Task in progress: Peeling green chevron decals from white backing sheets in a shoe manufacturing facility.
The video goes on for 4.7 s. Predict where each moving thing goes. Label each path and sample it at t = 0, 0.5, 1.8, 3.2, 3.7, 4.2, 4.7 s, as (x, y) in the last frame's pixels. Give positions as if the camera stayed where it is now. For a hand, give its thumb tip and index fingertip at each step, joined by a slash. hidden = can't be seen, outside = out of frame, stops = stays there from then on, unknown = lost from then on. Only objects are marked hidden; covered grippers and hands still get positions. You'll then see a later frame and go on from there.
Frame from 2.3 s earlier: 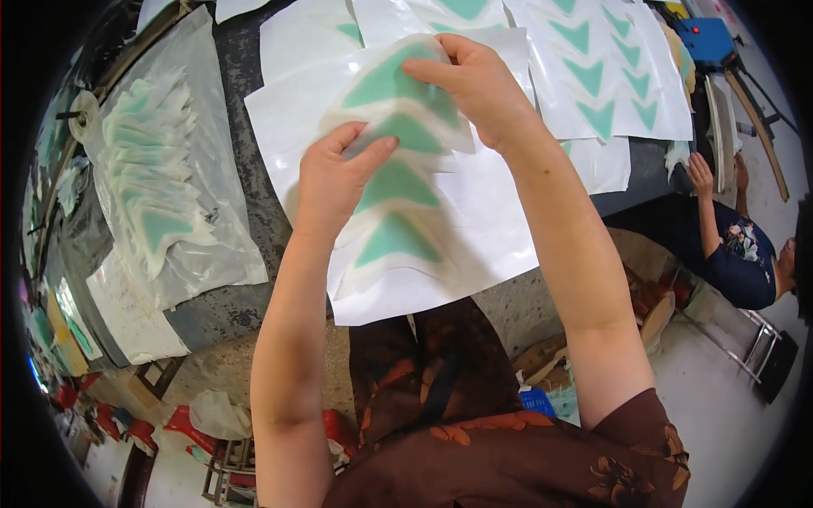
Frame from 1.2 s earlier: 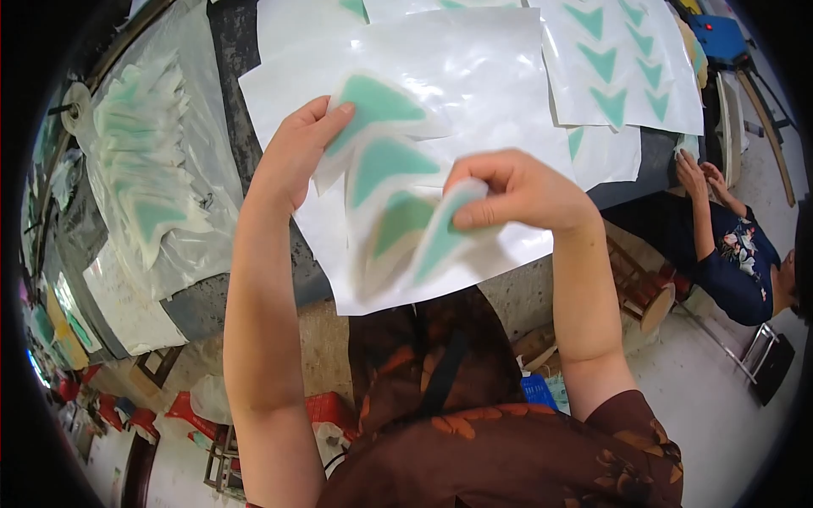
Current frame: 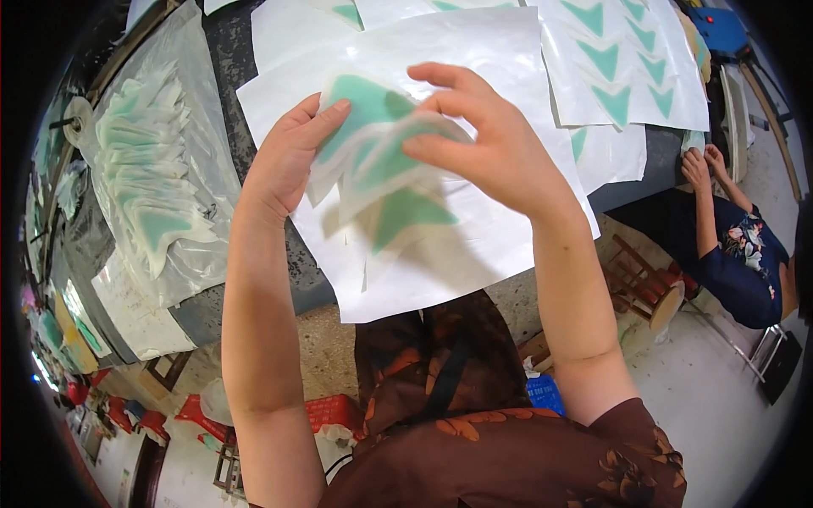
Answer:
stack of green chevron decals: (360, 105) (353, 111) (289, 193) (343, 159) (292, 243) (160, 212) (162, 219)
green chevron decal: (391, 152) (365, 93) hidden hidden hidden hidden hidden
green chevron decal: (391, 176) (391, 176) (380, 154) hidden hidden hidden hidden
green chevron decal: (406, 212) (406, 212) (406, 212) (360, 227) hidden hidden hidden
left hand: (342, 102)/(356, 97) (349, 104)/(363, 99) (282, 195)/(286, 174) (323, 161)/(326, 136) (275, 257)/(276, 220) (152, 236)/(142, 207) (289, 241)/(271, 201)
right hand: (416, 145)/(426, 129) (366, 104)/(376, 87) (409, 146)/(403, 141) (414, 221)/(417, 212) (308, 235)/(311, 218) (297, 239)/(296, 226) (588, 217)/(613, 214)

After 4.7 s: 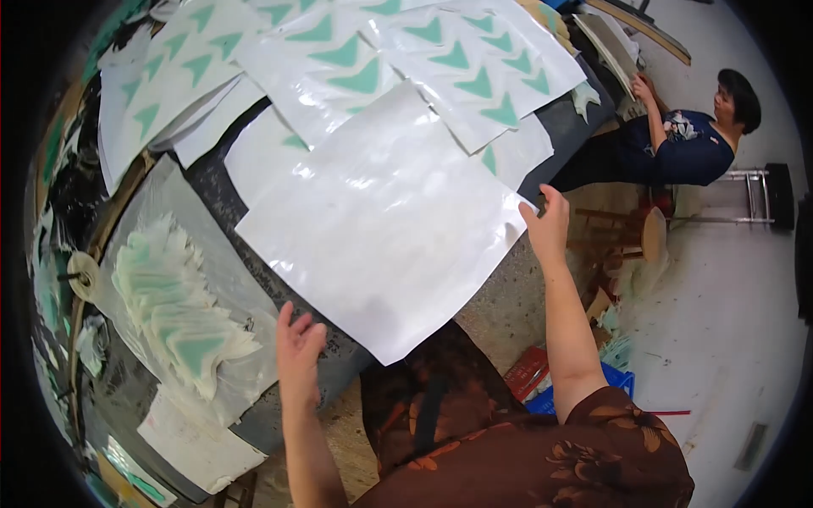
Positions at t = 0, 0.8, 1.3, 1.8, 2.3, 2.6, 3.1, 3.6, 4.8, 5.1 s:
glossy white backing sheet: (381, 222) (401, 251) (570, 271) (645, 297) (685, 266) (705, 239) (720, 189) (717, 111) (618, 30) (616, 34)
left hand: (316, 327)/(287, 306) (358, 432)/(318, 385) (552, 305)/(541, 294) (632, 280)/(625, 283) (659, 248)/(652, 254) (670, 227)/(666, 232) (601, 207)/(602, 208) (596, 219)/(594, 218) (643, 251)/(636, 250) (648, 238)/(642, 239)
right hand: (521, 207)/(538, 193) (526, 287)/(505, 274) (609, 314)/(596, 307) (657, 332)/(651, 325) (696, 288)/(693, 284) (712, 268)/(708, 267) (723, 201)/(721, 199) (721, 113)/(717, 107) (631, 55)/(627, 54) (629, 75)/(624, 75)

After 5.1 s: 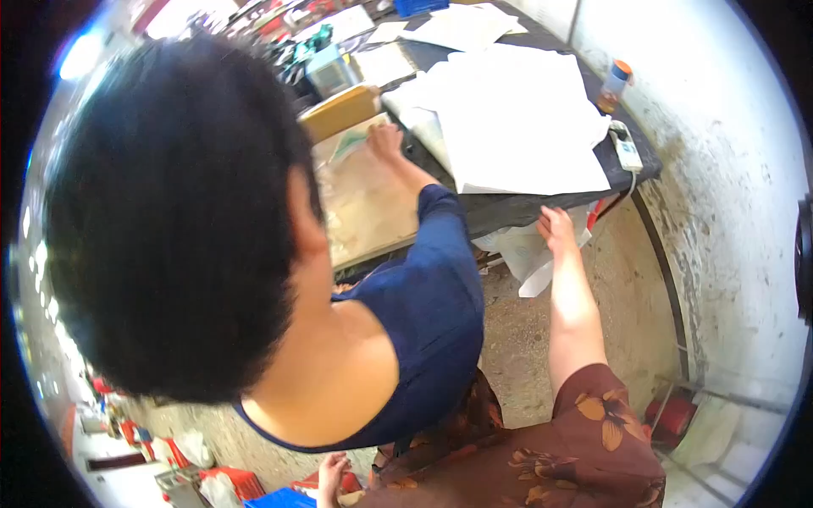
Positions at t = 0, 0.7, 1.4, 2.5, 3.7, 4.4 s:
left hand: (346, 458)/(345, 452) (320, 451)/(321, 445) (289, 469)/(290, 466) (208, 389)/(209, 387) (206, 357)/(208, 355) (212, 346)/(214, 345)
right hand: (547, 209)/(551, 207) (481, 418)/(479, 421) (382, 418)/(383, 417) (299, 410)/(298, 409) (294, 386)/(293, 387) (295, 376)/(296, 375)

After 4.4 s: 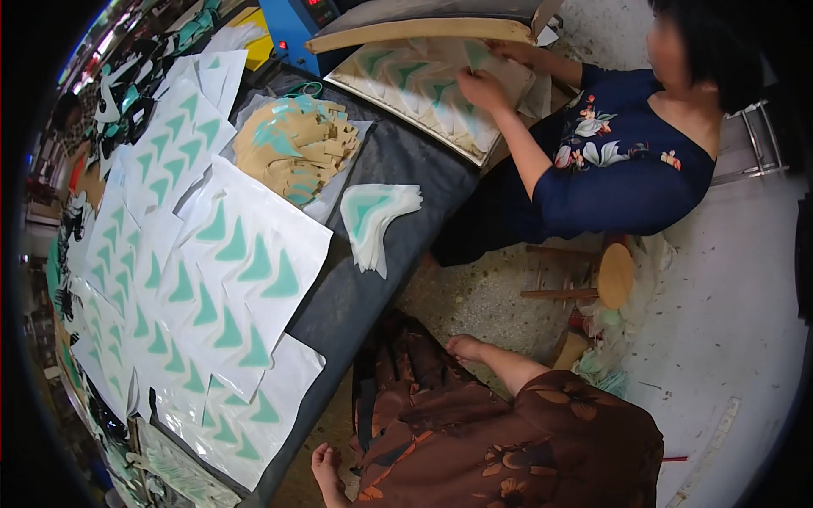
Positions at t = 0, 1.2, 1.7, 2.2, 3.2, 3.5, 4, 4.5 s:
left hand: (329, 449)/(326, 445) (335, 447)/(333, 442) (331, 444)/(330, 440) (328, 440)/(327, 436) (319, 451)/(318, 446) (256, 424)/(254, 416) (224, 408)/(221, 407) (206, 421)/(207, 419)
right hand: (447, 353)/(446, 352) (452, 348)/(450, 346) (452, 349)/(449, 349) (454, 351)/(449, 353) (413, 338)/(407, 336) (322, 322)/(319, 320) (305, 342)/(302, 341) (263, 316)/(262, 314)

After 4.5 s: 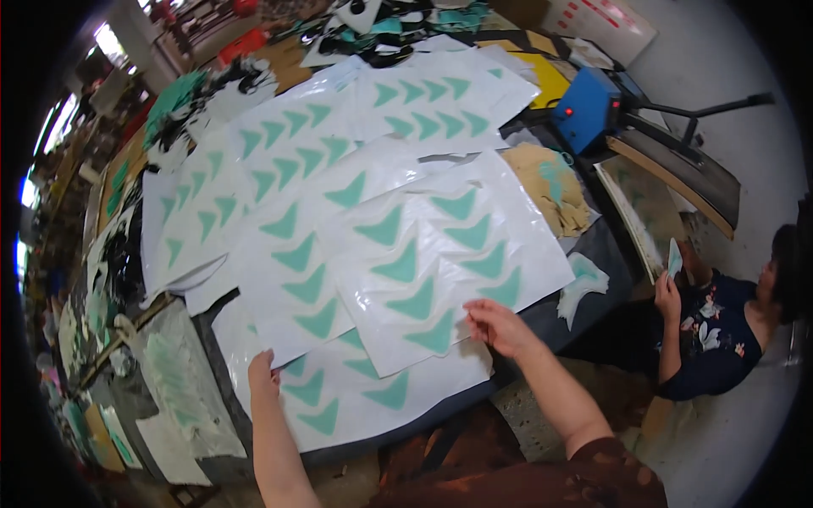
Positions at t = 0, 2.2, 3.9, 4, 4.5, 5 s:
white backing sheet with green chevrons: hidden (231, 457) (315, 392) stops
left hand: (270, 352)/(269, 350) (273, 342)/(306, 316) (285, 374)/(279, 363) (294, 368)/(288, 359) (302, 359)/(298, 352) (300, 357)/(292, 326)
right hand: (474, 311)/(466, 307) (345, 38)/outside (321, 319)/(320, 308) (324, 318)/(323, 306) (316, 315)/(320, 309) (312, 319)/(315, 315)

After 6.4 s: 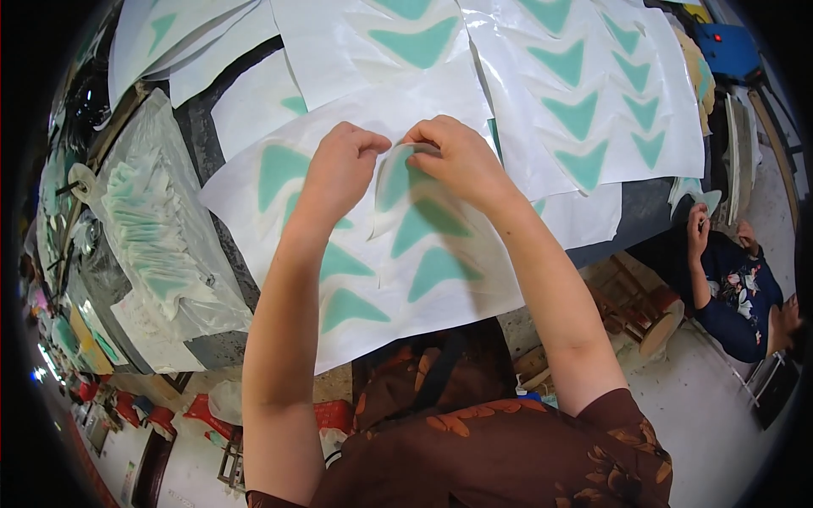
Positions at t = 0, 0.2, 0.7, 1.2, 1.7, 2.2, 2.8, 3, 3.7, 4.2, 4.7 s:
small bunch of green chevron decals: (401, 175) (402, 175) (401, 177) (402, 177) (402, 179) (407, 195) (468, 279) (496, 206) (483, 167) (472, 175) (469, 173)
green chevron decal: (426, 221) (426, 221) (426, 221) (426, 221) (426, 221) (426, 221) (426, 221) (426, 221) (447, 216) (438, 226) (443, 244)
left hand: (370, 151)/(383, 145) (372, 153)/(385, 147) (378, 153)/(385, 145) (389, 146)/(388, 142) (391, 144)/(390, 145) (383, 158)/(396, 151) (387, 168)/(398, 165) (408, 171)/(417, 176) (424, 212)/(417, 207) (413, 232)/(408, 224) (409, 235)/(410, 230)
right hand: (419, 160)/(414, 149) (419, 163)/(414, 141) (417, 155)/(414, 136) (418, 151)/(415, 138) (415, 155)/(414, 144) (427, 179)/(424, 173) (502, 265)/(510, 258) (532, 180)/(534, 167) (505, 154)/(501, 149) (495, 161)/(492, 155) (495, 156)/(489, 149)

